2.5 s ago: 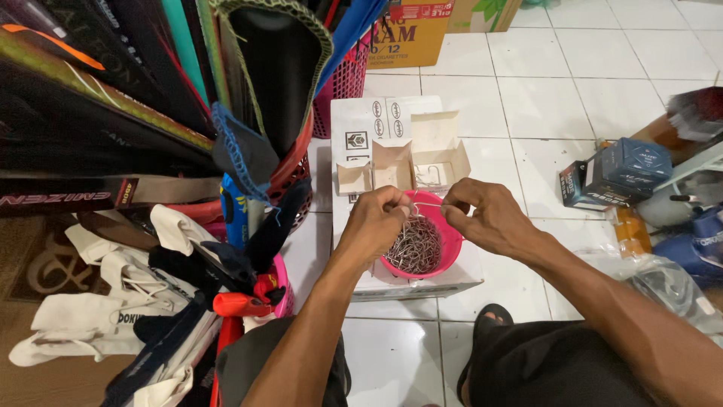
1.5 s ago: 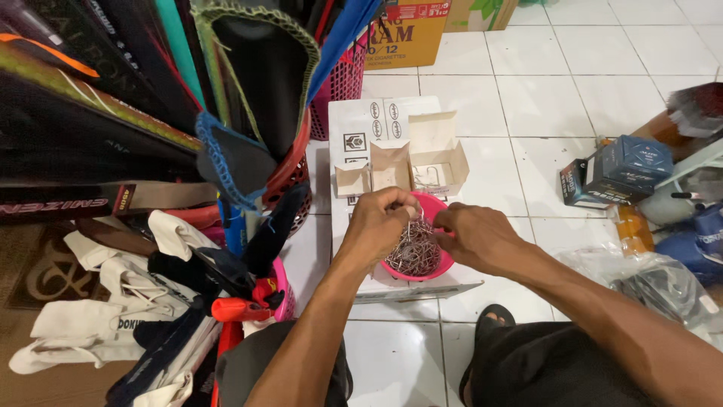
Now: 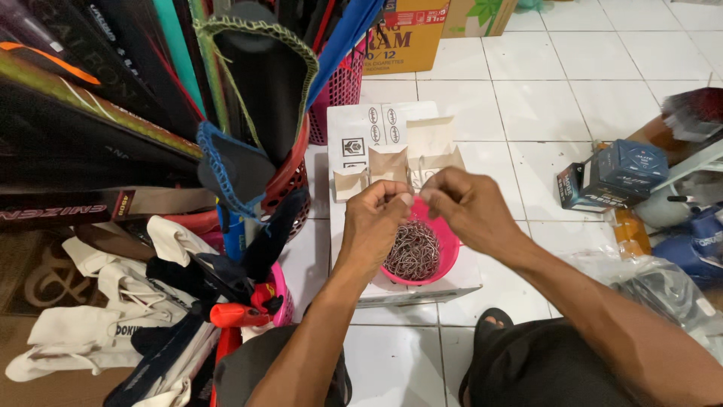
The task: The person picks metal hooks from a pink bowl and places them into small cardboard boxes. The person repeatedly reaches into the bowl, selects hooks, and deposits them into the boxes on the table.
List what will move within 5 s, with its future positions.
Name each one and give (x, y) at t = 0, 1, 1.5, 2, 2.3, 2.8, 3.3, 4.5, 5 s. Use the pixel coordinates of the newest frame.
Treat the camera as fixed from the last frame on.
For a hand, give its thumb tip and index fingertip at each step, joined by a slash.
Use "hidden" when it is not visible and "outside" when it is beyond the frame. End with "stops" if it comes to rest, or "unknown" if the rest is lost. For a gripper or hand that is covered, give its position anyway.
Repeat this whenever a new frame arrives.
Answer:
silver metal hook: (408, 188) (390, 192) (390, 193) (389, 194) (389, 193) (391, 194) (390, 192) (411, 202) (404, 195)
left hand: (408, 199)/(412, 194) (383, 212)/(392, 208) (382, 214)/(393, 210) (384, 213)/(393, 211) (383, 213)/(393, 210) (384, 213)/(393, 210) (385, 214)/(394, 212) (409, 208)/(412, 205) (399, 209)/(405, 206)
right hand: (424, 193)/(422, 195) (409, 255)/(408, 254) (424, 231)/(424, 225) (430, 233)/(433, 237) (418, 231)/(418, 231) (407, 242)/(406, 240) (422, 230)/(423, 235) (426, 189)/(423, 184) (406, 202)/(406, 199)

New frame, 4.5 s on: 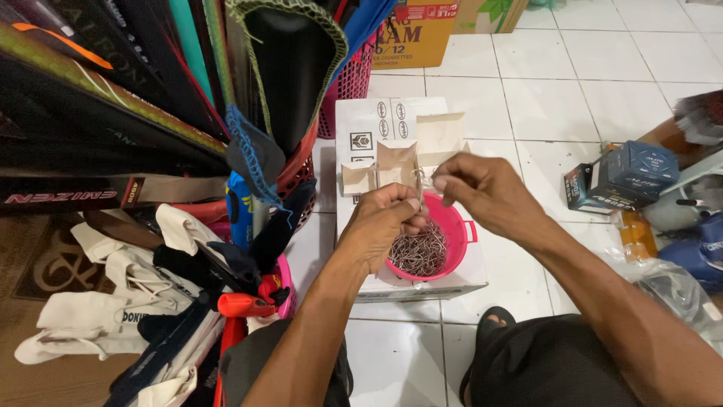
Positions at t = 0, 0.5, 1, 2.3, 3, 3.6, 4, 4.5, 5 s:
silver metal hook: (420, 197) (413, 189) (412, 193) (399, 179) (391, 171) (394, 177) (395, 170) (411, 197) (419, 207)
silver metal hook: (421, 181) (420, 178) (417, 185) (413, 170) (427, 149) hidden hidden hidden hidden
silver metal hook: hidden hidden hidden hidden hidden hidden hidden (424, 223) (425, 201)
left hand: (419, 202)/(422, 199) (408, 202)/(414, 200) (406, 200)/(410, 196) (400, 191)/(403, 187) (391, 193)/(397, 186) (393, 194)/(401, 188) (392, 193)/(402, 186) (407, 211)/(414, 206) (416, 216)/(421, 212)
right hand: (437, 183)/(434, 178) (416, 196)/(416, 193) (419, 202)/(417, 197) (418, 175)/(417, 158) (441, 166)/(440, 160) (405, 234)/(404, 237) (405, 240)/(405, 239) (440, 217)/(428, 219) (435, 186)/(428, 186)

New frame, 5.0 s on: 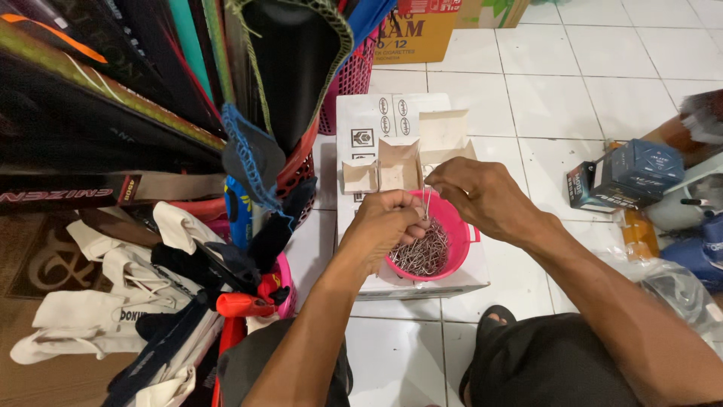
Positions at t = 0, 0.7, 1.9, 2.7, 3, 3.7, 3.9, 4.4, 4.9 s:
silver metal hook: (423, 206) (409, 175) (398, 172) (401, 169) (403, 170) (412, 216) (415, 213) (413, 199) (404, 172)
silver metal hook: (428, 200) (416, 173) (440, 170) hidden hidden hidden hidden hidden hidden
silver metal hook: hidden hidden hidden hidden hidden (423, 214) (424, 208) (417, 185) (418, 164)
left hand: (419, 215)/(424, 211) (409, 191)/(413, 189) (398, 186)/(403, 183) (396, 190)/(405, 183) (400, 188)/(409, 183) (405, 218)/(412, 213) (408, 213)/(414, 209) (409, 206)/(414, 200) (403, 188)/(410, 183)
right hand: (439, 185)/(432, 185) (420, 194)/(419, 182) (449, 180)/(452, 179) (404, 232)/(415, 237) (408, 241)/(417, 244) (443, 208)/(442, 215) (447, 197)/(443, 203) (421, 180)/(423, 171) (410, 193)/(409, 187)

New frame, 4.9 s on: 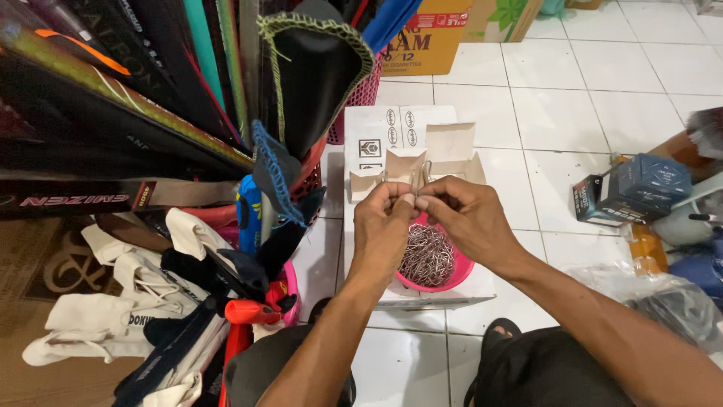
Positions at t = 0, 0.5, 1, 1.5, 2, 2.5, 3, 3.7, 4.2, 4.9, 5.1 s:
silver metal hook: (412, 182) (417, 181) (421, 181) (410, 181) (408, 178) (410, 179) (420, 201) (424, 207) (428, 201) (410, 178) (417, 182)
silver metal hook: (426, 174) (424, 178) (425, 177) (460, 162) hidden hidden hidden hidden hidden hidden hidden
silver metal hook: hidden hidden hidden hidden hidden hidden (434, 223) (431, 208) (434, 190) (431, 186) (427, 180)
left hand: (410, 198)/(418, 193) (414, 198)/(418, 191) (418, 201)/(420, 191) (409, 199)/(413, 191) (406, 197)/(411, 190) (409, 197)/(414, 188) (415, 212)/(421, 207) (421, 213)/(425, 210) (422, 205)/(428, 202) (414, 194)/(418, 192) (418, 198)/(420, 195)
right hand: (418, 202)/(417, 196) (423, 199)/(428, 200) (426, 197)/(431, 199) (472, 182)/(478, 187) (427, 247)/(429, 248) (434, 245)/(433, 246) (441, 218)/(433, 225) (429, 204)/(426, 209) (434, 198)/(432, 200) (437, 204)/(432, 207) (431, 197)/(433, 205)

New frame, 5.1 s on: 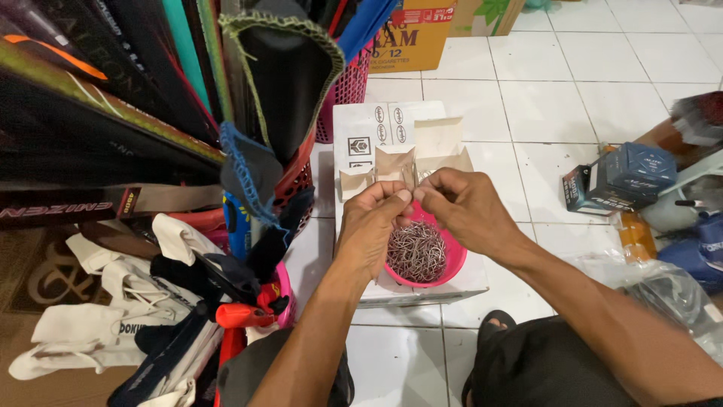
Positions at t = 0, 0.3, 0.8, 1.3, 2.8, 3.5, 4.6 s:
silver metal hook: (406, 179) (410, 181) (392, 175) (391, 173) (411, 202) (394, 178) (388, 190)
silver metal hook: (415, 176) (416, 179) (458, 158) hidden hidden hidden hidden
silver metal hook: hidden hidden hidden hidden (418, 204) (419, 177) (450, 165)
left hand: (406, 195)/(408, 191) (408, 198)/(411, 192) (395, 192)/(397, 185) (393, 191)/(396, 186) (407, 212)/(414, 207) (394, 194)/(399, 189) (383, 205)/(387, 200)
right hand: (419, 193)/(421, 202) (420, 198)/(422, 204) (465, 176)/(467, 171) (408, 252)/(407, 249) (417, 205)/(414, 212) (423, 198)/(422, 202) (459, 181)/(465, 187)

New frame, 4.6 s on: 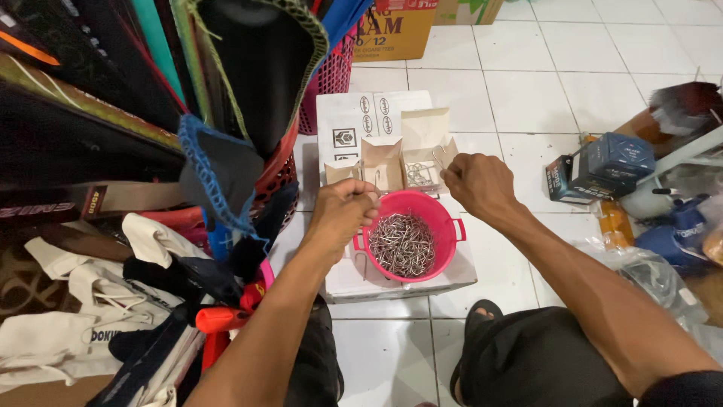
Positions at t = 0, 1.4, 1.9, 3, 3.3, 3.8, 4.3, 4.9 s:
silver metal hook: (376, 184) (386, 208) (393, 208) (402, 189) (402, 185) (404, 183) hidden hidden
silver metal hook: hidden (409, 228) (408, 214) (412, 182) (411, 188) (410, 182) (446, 172) hidden
left hand: (371, 200)/(375, 194) (383, 220)/(387, 213) (391, 218)/(394, 212) (402, 200)/(405, 200) (400, 200)/(403, 200) (403, 202)/(406, 202) (379, 249)/(384, 256) (368, 259)/(372, 260)
right hand: (448, 174)/(453, 180) (417, 237)/(415, 233) (420, 220)/(416, 227) (421, 195)/(417, 200) (407, 217)/(409, 220) (411, 208)/(412, 211) (457, 184)/(462, 193) (417, 236)/(414, 239)

